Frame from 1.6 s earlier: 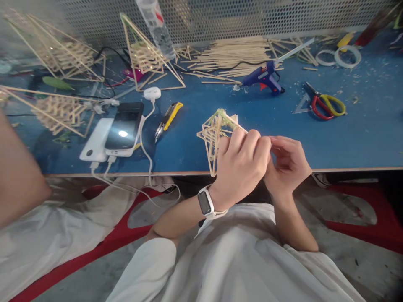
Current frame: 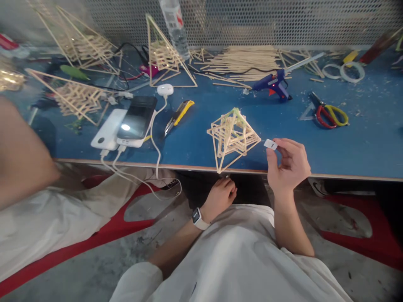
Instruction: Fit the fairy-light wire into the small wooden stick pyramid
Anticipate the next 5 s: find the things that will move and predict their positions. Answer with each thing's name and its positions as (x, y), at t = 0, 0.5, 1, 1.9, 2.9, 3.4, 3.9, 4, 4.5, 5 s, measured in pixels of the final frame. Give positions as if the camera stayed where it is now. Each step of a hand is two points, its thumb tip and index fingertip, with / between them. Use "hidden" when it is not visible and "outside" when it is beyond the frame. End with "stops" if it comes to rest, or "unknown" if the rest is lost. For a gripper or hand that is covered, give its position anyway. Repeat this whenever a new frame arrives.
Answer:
small wooden stick pyramid: (232, 137) (232, 137) (235, 130) (235, 129) (236, 130) (240, 127) stops
fairy-light wire with white battery box: (271, 144) (270, 142) (269, 140) (269, 137) (270, 137) (265, 132) (260, 119) (265, 117) (251, 124) hidden
left hand: (236, 189)/(236, 193) (227, 187)/(225, 189) (219, 155)/(216, 143) (223, 145)/(220, 141) (223, 146)/(219, 139) (237, 132)/(242, 128) (236, 130)/(242, 128) (236, 130)/(241, 128) (235, 132)/(241, 131) (237, 131)/(240, 131)
right hand: (268, 150)/(276, 140) (268, 149)/(277, 139) (268, 146)/(275, 136) (267, 143)/(276, 132) (269, 143)/(273, 131) (269, 136)/(265, 127) (267, 125)/(261, 115) (269, 123)/(265, 113) (252, 133)/(248, 117) (251, 129)/(242, 120)

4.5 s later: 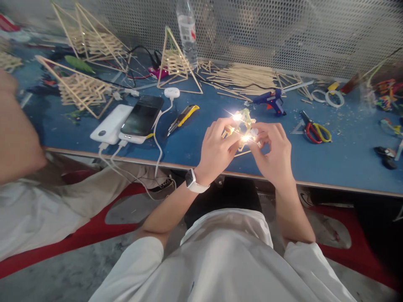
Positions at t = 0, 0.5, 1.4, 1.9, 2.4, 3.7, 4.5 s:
left hand: (237, 138)/(243, 138) (239, 138)/(242, 138) (241, 137)/(243, 138) (240, 136)/(242, 139) (242, 137)/(242, 139) (238, 139)/(245, 137) (214, 149)/(211, 141)
right hand: (253, 140)/(251, 127) (253, 136)/(245, 128) (255, 137)/(245, 125) (252, 137)/(243, 134) (253, 141)/(247, 137) (253, 140)/(246, 132) (253, 120)/(248, 105)

